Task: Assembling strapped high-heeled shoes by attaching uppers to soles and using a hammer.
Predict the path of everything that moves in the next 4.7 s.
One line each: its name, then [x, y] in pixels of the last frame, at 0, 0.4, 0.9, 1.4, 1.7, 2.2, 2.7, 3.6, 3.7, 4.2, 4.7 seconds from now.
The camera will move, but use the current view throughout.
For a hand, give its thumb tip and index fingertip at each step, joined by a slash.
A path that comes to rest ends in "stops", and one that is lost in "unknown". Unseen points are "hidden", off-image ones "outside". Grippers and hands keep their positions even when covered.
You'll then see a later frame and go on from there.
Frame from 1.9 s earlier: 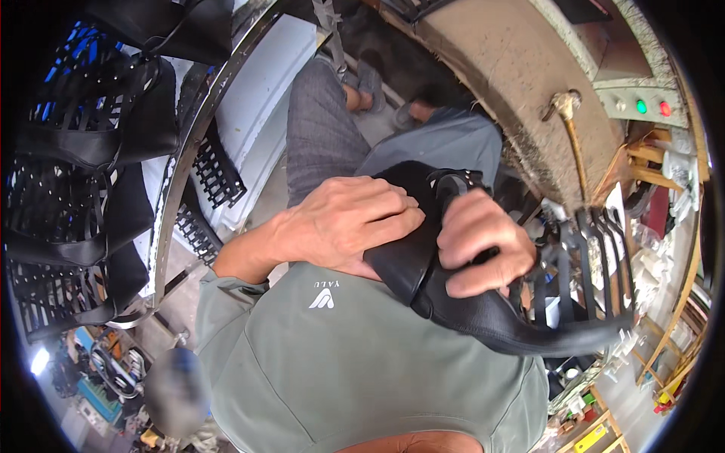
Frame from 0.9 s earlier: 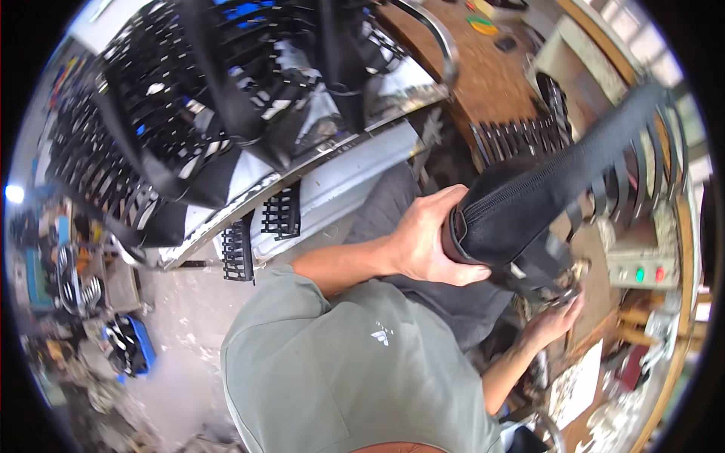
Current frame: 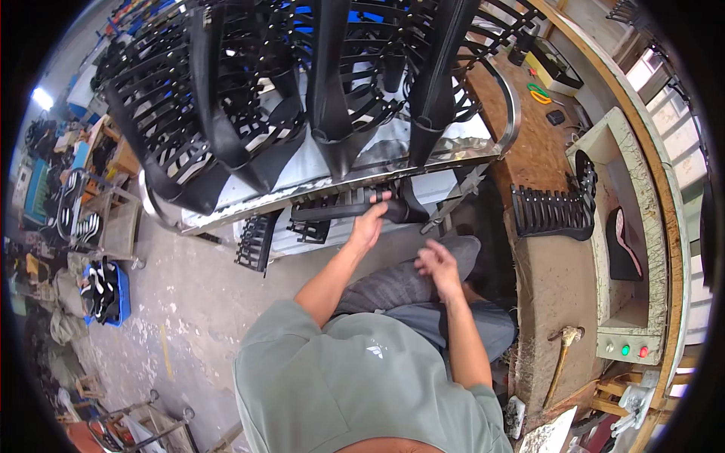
left hand: [385, 208]/[385, 198] [359, 171]/[366, 164] [381, 214]/[383, 217] [411, 219]/[412, 219] [421, 213]/[421, 214] [525, 314]/[524, 318] unknown
right hand: [423, 254]/[426, 243] [439, 313]/[437, 308] [412, 288]/[417, 283] [528, 312]/[529, 307] [542, 302]/[544, 301] [520, 316]/[524, 315] unknown

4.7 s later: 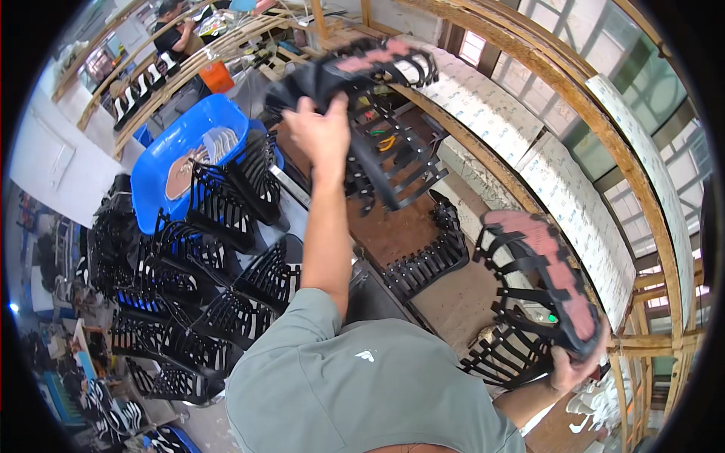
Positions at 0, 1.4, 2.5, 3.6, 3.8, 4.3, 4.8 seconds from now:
black strappy shoe upper: [433, 257] [435, 258] [392, 304] [422, 330] [420, 343] [390, 363] [400, 358]
bunch of black strappy uppers: [357, 113] [372, 195] stops
black strappy shoe upper: [532, 300] [495, 333] [458, 258] [454, 277] stops
left hand: [338, 99]/[314, 107] [444, 226]/[432, 204] [376, 304]/[385, 299] [413, 247]/[412, 232] [425, 321]/[438, 297] [391, 350]/[400, 338] [405, 344]/[411, 330]
right hand: [553, 347]/[602, 316] [516, 334]/[517, 333] [475, 252]/[477, 254] [426, 368]/[447, 340] [412, 373]/[431, 350] [436, 348]/[455, 336] [463, 299]/[485, 283]

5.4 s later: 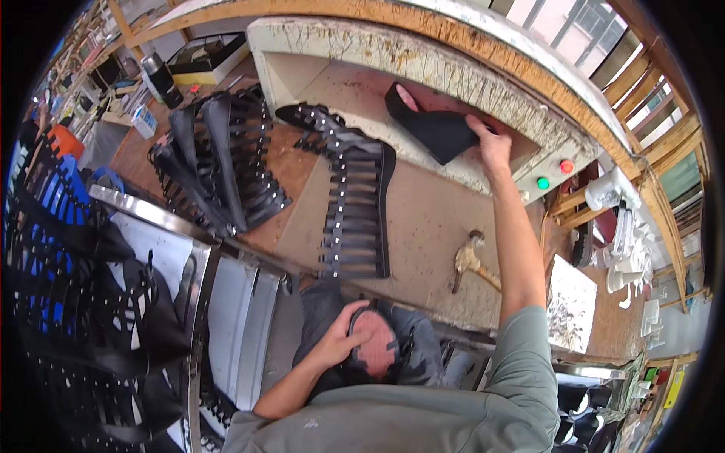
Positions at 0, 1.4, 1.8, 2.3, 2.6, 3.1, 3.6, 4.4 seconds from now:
black strappy shoe upper: [374, 343] [510, 370] [464, 376] [470, 360] [472, 360] [467, 363] [470, 368] [471, 368]
black wedge sole: [434, 127] [394, 269] [411, 274] [433, 263] [434, 259] [431, 264] [442, 269] [457, 269]
left hand: [372, 332]/[369, 303] [355, 231]/[330, 210] [412, 246]/[409, 219] [432, 318]/[434, 223] [437, 297]/[439, 232] [434, 297]/[438, 238] [440, 294]/[446, 243] [438, 293]/[446, 252]
right hand: [473, 122]/[479, 117] [499, 332]/[487, 319] [434, 338]/[444, 336] [444, 327]/[451, 323] [450, 341]/[447, 324] [446, 344]/[446, 330] [447, 342]/[447, 328] [436, 331]/[447, 334]

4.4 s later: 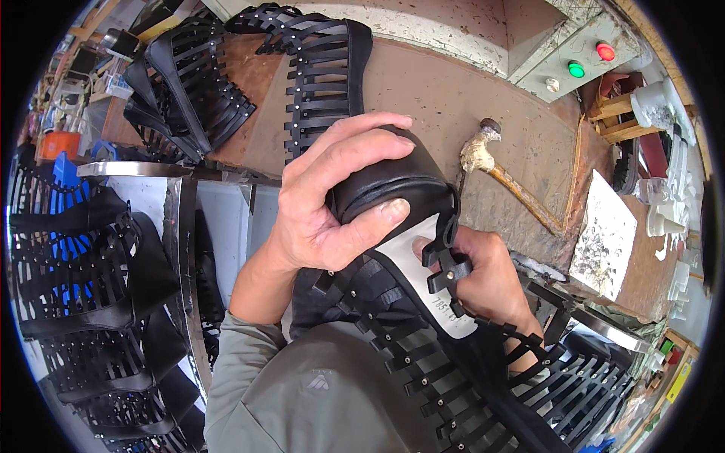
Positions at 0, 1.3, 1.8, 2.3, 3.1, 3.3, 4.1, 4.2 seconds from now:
black strappy shoe upper: [453, 323] [450, 341] [499, 309] [514, 333] outside outside outside outside
black wedge sole: [391, 172] [406, 180] [379, 243] [354, 297] [327, 388] [318, 387] [324, 399] [326, 399]
left hand: [396, 209]/[402, 144] [426, 226]/[407, 145] [484, 225]/[455, 191] [386, 315]/[334, 275] [312, 398]/[332, 342] [301, 395]/[318, 332] [321, 440]/[342, 372] [322, 440]/[342, 373]
right hand: [420, 257]/[438, 262] [426, 266]/[441, 267] [518, 275]/[486, 261] [563, 235]/[549, 210] [363, 413]/[371, 392] [353, 423]/[351, 405] [369, 403]/[373, 396] [369, 403]/[375, 396]

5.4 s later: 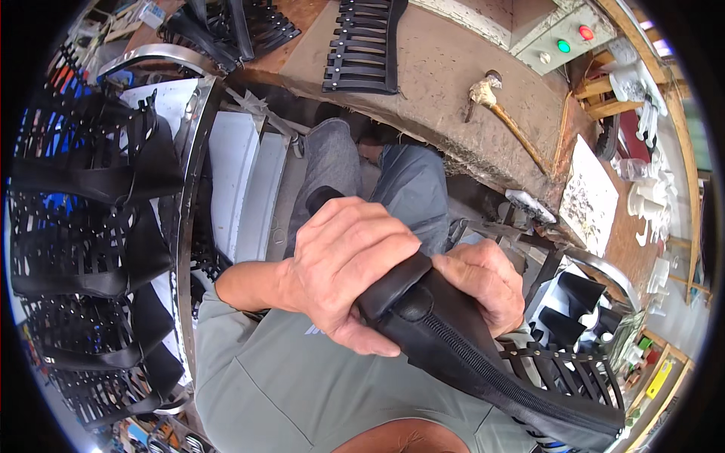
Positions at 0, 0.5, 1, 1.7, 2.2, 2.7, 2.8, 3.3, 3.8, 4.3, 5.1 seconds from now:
black strappy shoe upper: [481, 362] [484, 351] [497, 231] [449, 215] [453, 208] [432, 132] [320, 128] [243, 302] [250, 316] [297, 280] [314, 340]
black wedge sole: [379, 277] [373, 250] [381, 259] [353, 258] [359, 262] [351, 222] [355, 225] [365, 242] [373, 238] [410, 213] [402, 167]
left hand: [405, 350]/[412, 238] [424, 350]/[440, 266] [424, 195]/[438, 164] [395, 237]/[391, 152] [397, 209]/[381, 149] [369, 161]/[366, 120] [341, 143]/[365, 127] [305, 276]/[316, 192] [268, 271]/[312, 213] [348, 134]/[357, 108] [375, 173]/[396, 89]
right hand: [425, 286]/[437, 254] [433, 321]/[401, 271] [422, 177]/[409, 133] [407, 227]/[397, 188] [395, 223]/[398, 193] [445, 138]/[434, 127] [402, 146]/[395, 114] [365, 258]/[352, 176] [363, 248]/[358, 183] [430, 247]/[446, 198] [379, 238]/[408, 165]

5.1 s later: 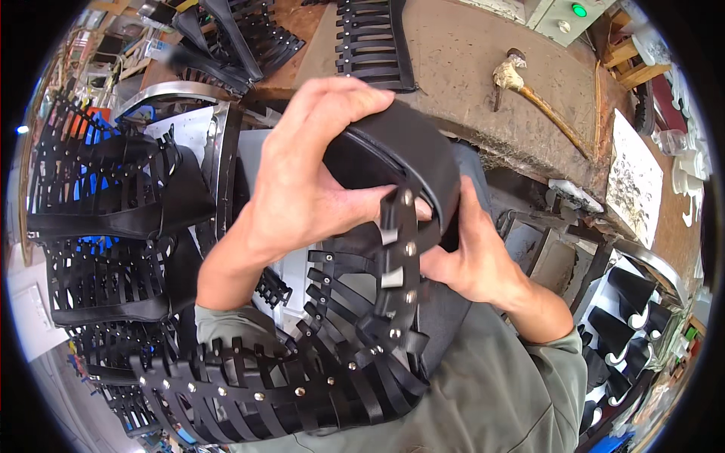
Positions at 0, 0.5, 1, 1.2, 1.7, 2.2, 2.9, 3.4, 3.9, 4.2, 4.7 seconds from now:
black strappy shoe upper: [334, 368] [341, 322] [421, 399] [386, 398] [446, 327] [469, 299] [474, 292] [426, 216] [455, 251] [531, 340] [531, 340]
black wedge sole: [419, 181] [399, 240] [357, 286] [340, 298] [361, 256] [391, 234] [356, 236] [351, 193] [373, 201] [400, 230] hidden
black wedge sole: [612, 334] [612, 334] [612, 334] [612, 334] [612, 334] [612, 334] [612, 334] [612, 334] [612, 334] [617, 335] [620, 367]
left hand: [392, 190]/[391, 97] [374, 178]/[361, 146] [324, 215]/[381, 185] [343, 208]/[386, 205] [385, 242]/[402, 167] [412, 268]/[400, 163] [352, 175]/[377, 160] [353, 146]/[378, 151] [388, 131]/[392, 133] [490, 173]/[494, 142] [618, 310]/[639, 299]
right hand: [400, 261]/[432, 173] [390, 194]/[367, 205] [417, 240]/[395, 222] [460, 195]/[472, 126] [416, 224]/[404, 141] [435, 201]/[423, 130] [401, 146]/[396, 115] [534, 210]/[532, 200] [620, 311]/[635, 330] [616, 308]/[630, 321] [614, 401]/[622, 414]

